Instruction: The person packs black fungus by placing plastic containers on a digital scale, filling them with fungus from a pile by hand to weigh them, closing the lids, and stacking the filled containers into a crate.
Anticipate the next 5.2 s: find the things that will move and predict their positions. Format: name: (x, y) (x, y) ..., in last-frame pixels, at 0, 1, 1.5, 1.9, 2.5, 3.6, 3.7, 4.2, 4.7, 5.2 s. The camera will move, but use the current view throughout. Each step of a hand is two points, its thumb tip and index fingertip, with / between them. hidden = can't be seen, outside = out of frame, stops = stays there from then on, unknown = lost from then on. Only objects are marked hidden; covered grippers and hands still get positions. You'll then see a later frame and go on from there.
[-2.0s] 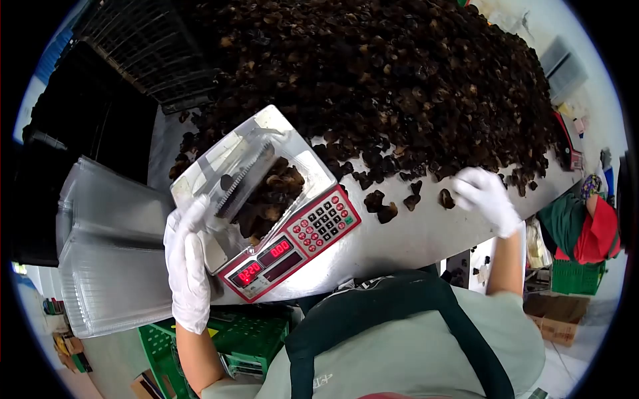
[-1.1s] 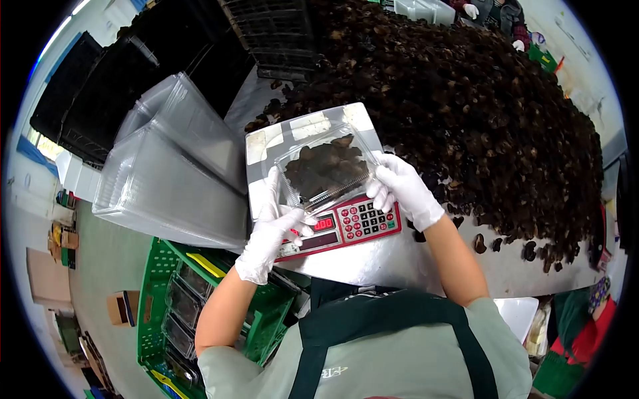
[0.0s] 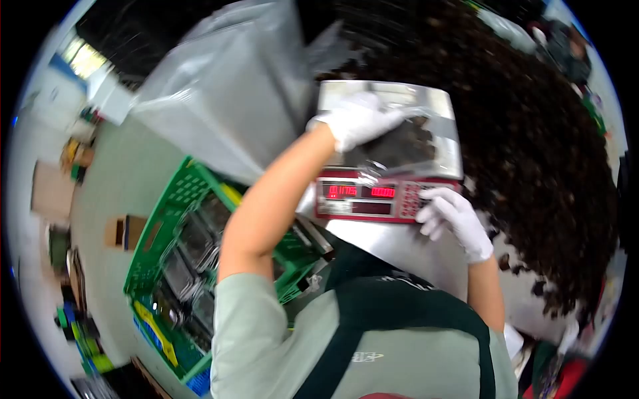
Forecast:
clear plastic clamshell container: (391, 142) (250, 259) hidden hidden hidden hidden hidden hidden hidden hidden
clear plastic clamshell container: hidden hidden hidden outside (401, 137) (384, 132) (387, 134) (391, 117) (396, 128) (392, 128)
handful of black fungus: hidden hidden hidden hidden (493, 188) (512, 156) (503, 142) (393, 144) stops
small clump of black fungus: hidden hidden hidden hidden hidden hidden hidden hidden (479, 181) (499, 171)
left hand: (401, 128)/(387, 109) (232, 271)/(227, 259) (161, 111)/(158, 94) (233, 85)/(230, 71) (400, 188)/(413, 156) (355, 146)/(369, 110) (362, 149)/(370, 107) (384, 152)/(373, 104) (384, 155)/(372, 107) (379, 155)/(370, 110)
right hand: (436, 198)/(423, 199) (446, 224)/(435, 220) (480, 247)/(470, 246) (476, 239)/(469, 240) (474, 200)/(489, 182) (505, 146)/(505, 148) (496, 131)/(496, 133) (418, 137)/(423, 116) (472, 182)/(475, 179) (505, 177)/(500, 162)

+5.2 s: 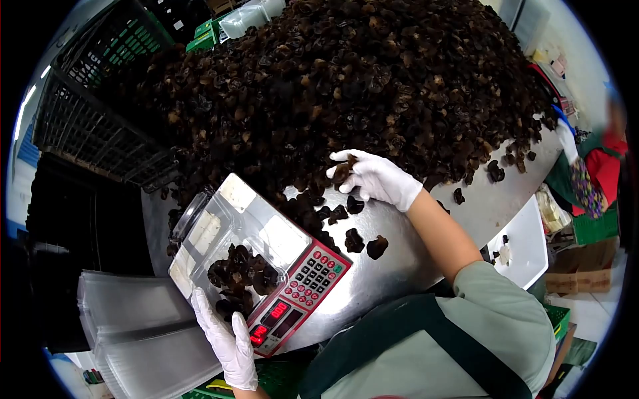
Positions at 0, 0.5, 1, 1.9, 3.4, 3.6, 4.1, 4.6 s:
small clump of black fungus: (342, 172) (331, 180) (335, 237) (373, 254) hidden hidden hidden hidden
left hand: (237, 314)/(198, 292) (236, 315)/(199, 292) (301, 306)/(279, 269) (391, 261)/(387, 243) (392, 295)/(385, 263) (381, 308)/(381, 269) (372, 310)/(380, 286) (230, 322)/(208, 299)
right hand: (353, 170)/(335, 161) (330, 171)/(324, 172) (328, 236)/(328, 237) (475, 206)/(470, 206) (320, 182)/(305, 178) (315, 176)/(310, 171) (457, 177)/(448, 175) (508, 196)/(511, 191)

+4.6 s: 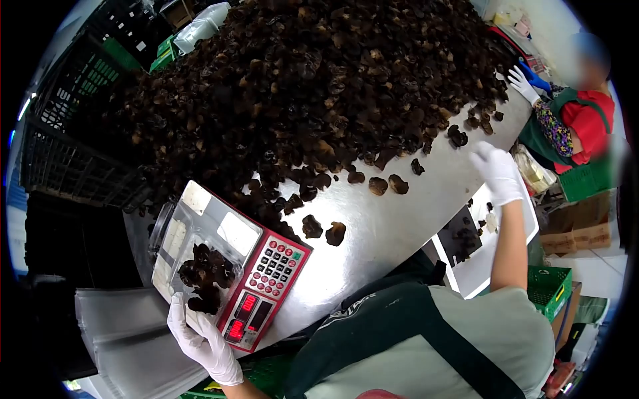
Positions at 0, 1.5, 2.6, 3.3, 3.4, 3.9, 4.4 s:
handful of black fungus: hidden (177, 237) (196, 281) (210, 254) stops
left hand: (197, 315)/(175, 295) (188, 300)/(168, 283) (196, 314)/(170, 285) (220, 290)/(187, 259) (217, 285)/(184, 255) (161, 321)/(131, 305) (170, 326)/(150, 312)
right hand: (472, 158)/(475, 153) (166, 267)/(157, 255) (197, 301)/(180, 287) (290, 195)/(276, 166) (311, 224)/(291, 190) (290, 226)/(277, 212) (234, 203)/(241, 198)

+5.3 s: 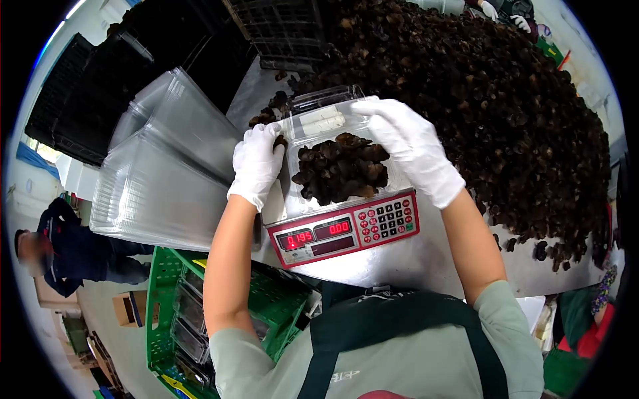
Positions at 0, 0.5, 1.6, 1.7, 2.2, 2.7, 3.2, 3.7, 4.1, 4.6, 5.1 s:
clear plastic clamshell container: (336, 158) (336, 158) (336, 158) (336, 158) (337, 156) (334, 151) (334, 169) (335, 165) (338, 179) (274, 316) (237, 350)
piece of black fungus: (279, 143) (381, 165) hidden hidden hidden hidden hidden hidden hidden hidden hidden
brown piece of fungus: hidden hidden (372, 170) (395, 166) hidden hidden hidden hidden hidden hidden hidden
left hand: (278, 146)/(275, 130) (379, 173)/(400, 138) (355, 179)/(363, 166) (377, 178)/(390, 158) (284, 117)/(266, 101) (281, 125)/(273, 99) (280, 197)/(297, 165) (296, 202)/(275, 168) (301, 238)/(284, 200) (222, 349)/(225, 296) (242, 369)/(239, 377)
right hand: (368, 122)/(359, 111) (387, 152)/(366, 125) (441, 207)/(427, 200) (438, 193)/(416, 178) (431, 228)/(419, 216) (427, 207)/(412, 196) (389, 174)/(386, 163) (395, 176)/(379, 153) (394, 198)/(383, 162) (299, 298)/(273, 271) (387, 226)/(369, 219)

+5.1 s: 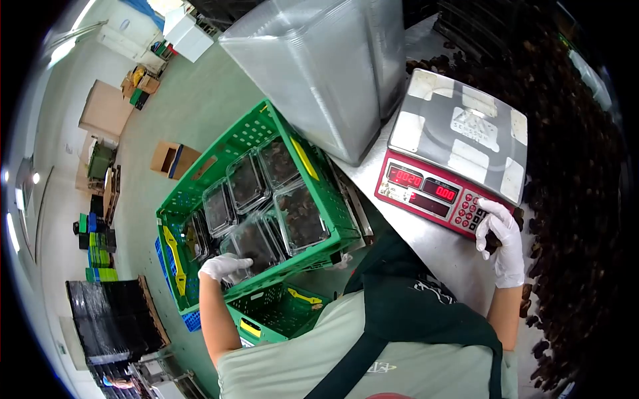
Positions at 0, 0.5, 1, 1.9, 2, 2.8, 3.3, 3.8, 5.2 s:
clear plastic clamshell container: hidden hidden hidden (494, 148) (492, 146) (485, 141) (493, 137) (498, 146) (481, 140)
handful of black fungus: hidden hidden hidden (558, 274) (552, 278) (558, 197) (478, 129) (486, 156) (486, 156)
left hand: (249, 265)/(238, 270) (240, 55)/(240, 37) (546, 184)/(549, 84) (454, 174)/(472, 150) (453, 171)/(469, 147) (442, 151)/(452, 121) (461, 152)/(457, 110) (465, 158)/(469, 112) (446, 147)/(454, 115)
right hand: (489, 218)/(478, 203) (499, 275)/(495, 261) (501, 275)/(504, 262) (550, 267)/(568, 260) (547, 271)/(558, 266) (555, 190)/(558, 184) (451, 144)/(469, 126) (577, 226)/(579, 221) (565, 251)/(562, 249)

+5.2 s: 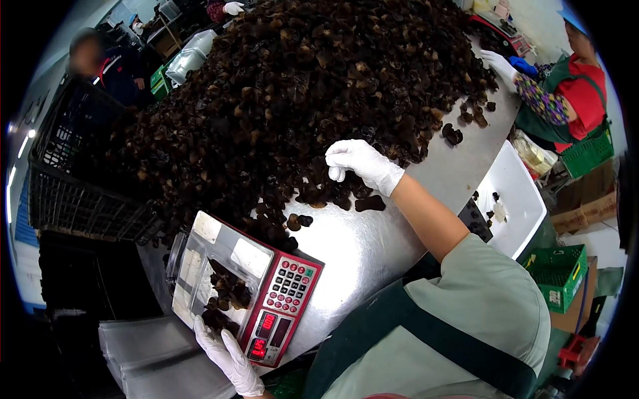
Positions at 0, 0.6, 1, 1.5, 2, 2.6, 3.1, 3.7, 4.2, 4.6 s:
handful of black fungus: hidden hidden hidden hidden hidden (314, 191) (240, 231) (224, 301) stops
left hand: (223, 333)/(197, 318) (224, 335)/(198, 319) (223, 334)/(198, 318) (222, 333)/(199, 317) (222, 333)/(200, 317) (221, 331)/(200, 316) (228, 332)/(195, 319) (229, 335)/(185, 322) (200, 342)/(170, 339) (203, 341)/(174, 337)
right hand: (326, 158)/(324, 163) (302, 140)/(303, 142) (309, 150)/(311, 144) (333, 162)/(331, 155) (361, 166)/(357, 163) (313, 210)/(302, 188) (231, 249)/(216, 244) (237, 232)/(225, 214) (305, 221)/(299, 216) (302, 215)/(299, 208)

